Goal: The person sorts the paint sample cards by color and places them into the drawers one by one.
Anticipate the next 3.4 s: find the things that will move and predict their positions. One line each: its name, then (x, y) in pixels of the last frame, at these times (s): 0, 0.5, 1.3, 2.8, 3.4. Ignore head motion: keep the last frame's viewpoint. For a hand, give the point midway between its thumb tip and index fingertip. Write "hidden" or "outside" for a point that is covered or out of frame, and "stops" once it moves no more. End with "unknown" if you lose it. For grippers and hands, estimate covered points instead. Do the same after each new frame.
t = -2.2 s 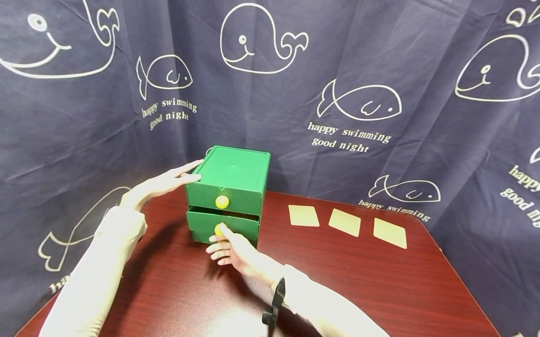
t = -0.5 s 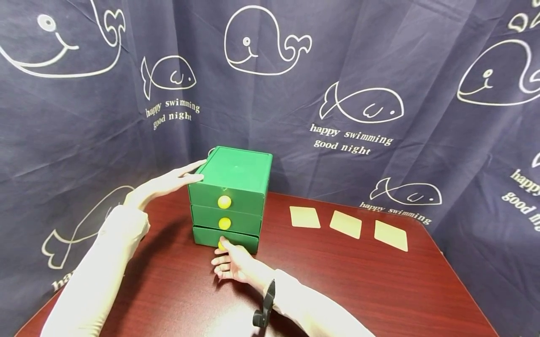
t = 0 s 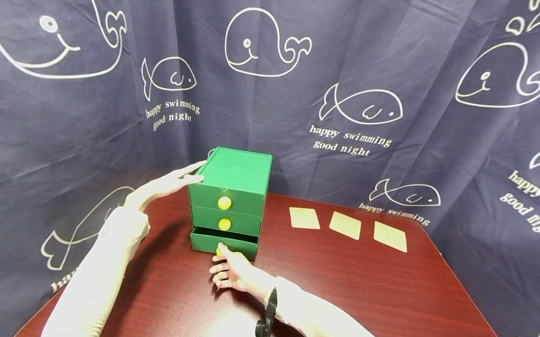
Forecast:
green bottom drawer with yellow knob: (224, 242) (222, 247) (219, 252) (218, 257) (217, 261)
right hand: (218, 253) (215, 261) (211, 273) (206, 286) (204, 297)

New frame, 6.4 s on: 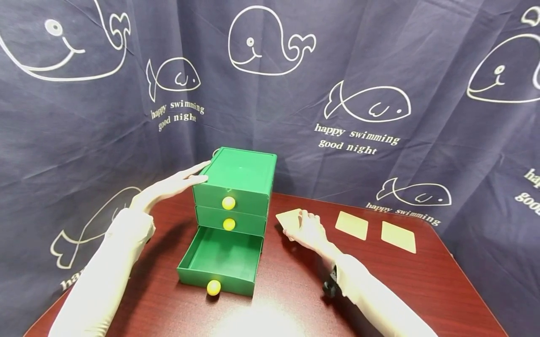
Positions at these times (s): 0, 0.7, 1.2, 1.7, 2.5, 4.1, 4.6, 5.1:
yellow paint sample card: (291, 222) (281, 245) (267, 255) (245, 257) (224, 254) (232, 265) stops
right hand: (297, 222) (290, 249) (278, 261) (255, 265) (234, 261) (349, 218) unknown

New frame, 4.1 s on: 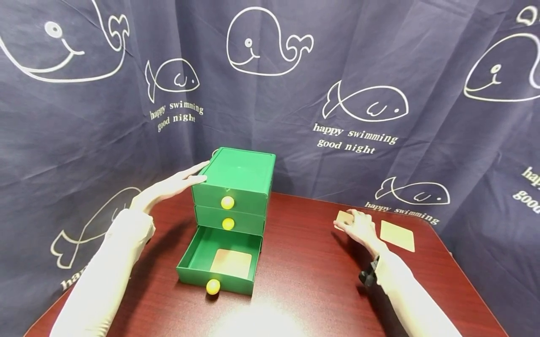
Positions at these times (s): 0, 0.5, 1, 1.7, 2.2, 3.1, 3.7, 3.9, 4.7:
yellow paint sample card: (345, 219) (346, 220) (347, 221) (338, 221) (320, 225) (288, 242) (266, 255) (254, 256) (230, 253)

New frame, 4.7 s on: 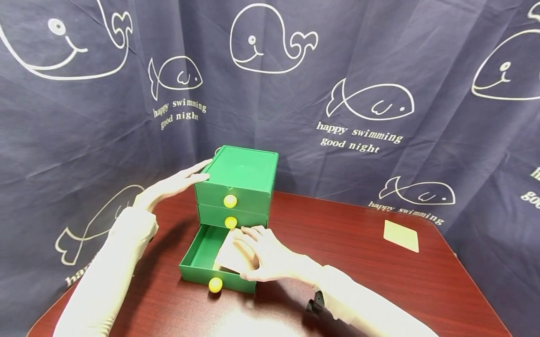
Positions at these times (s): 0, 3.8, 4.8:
yellow paint sample card: (232, 252) (239, 262) (239, 262)
yellow paint sample card: (401, 236) hidden (344, 230)

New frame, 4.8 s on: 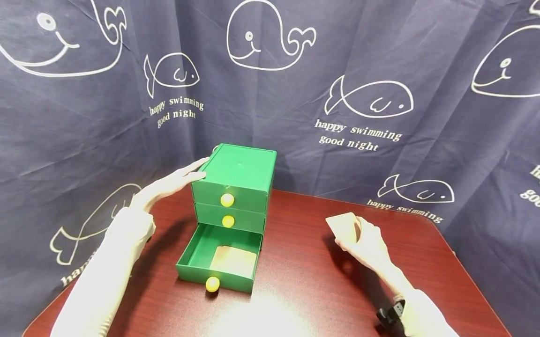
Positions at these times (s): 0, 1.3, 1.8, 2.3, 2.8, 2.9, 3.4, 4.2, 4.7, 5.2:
yellow paint sample card: (343, 228) (299, 243) (277, 253) (259, 256) (242, 254) (239, 254) (230, 251) (234, 259) stops
right hand: (351, 229) (309, 252) (286, 260) (269, 265) (253, 262) (251, 261) (241, 258) (238, 263) (210, 311) (209, 293)

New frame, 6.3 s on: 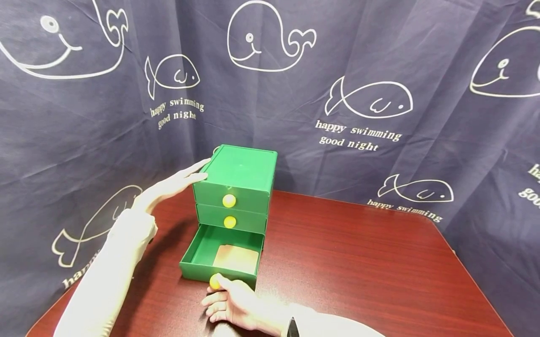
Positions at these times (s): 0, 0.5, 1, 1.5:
green bottom drawer with yellow knob: (223, 256) (226, 252) (229, 245) (231, 238)
right hand: (212, 285) (218, 275) (224, 259) (228, 247)

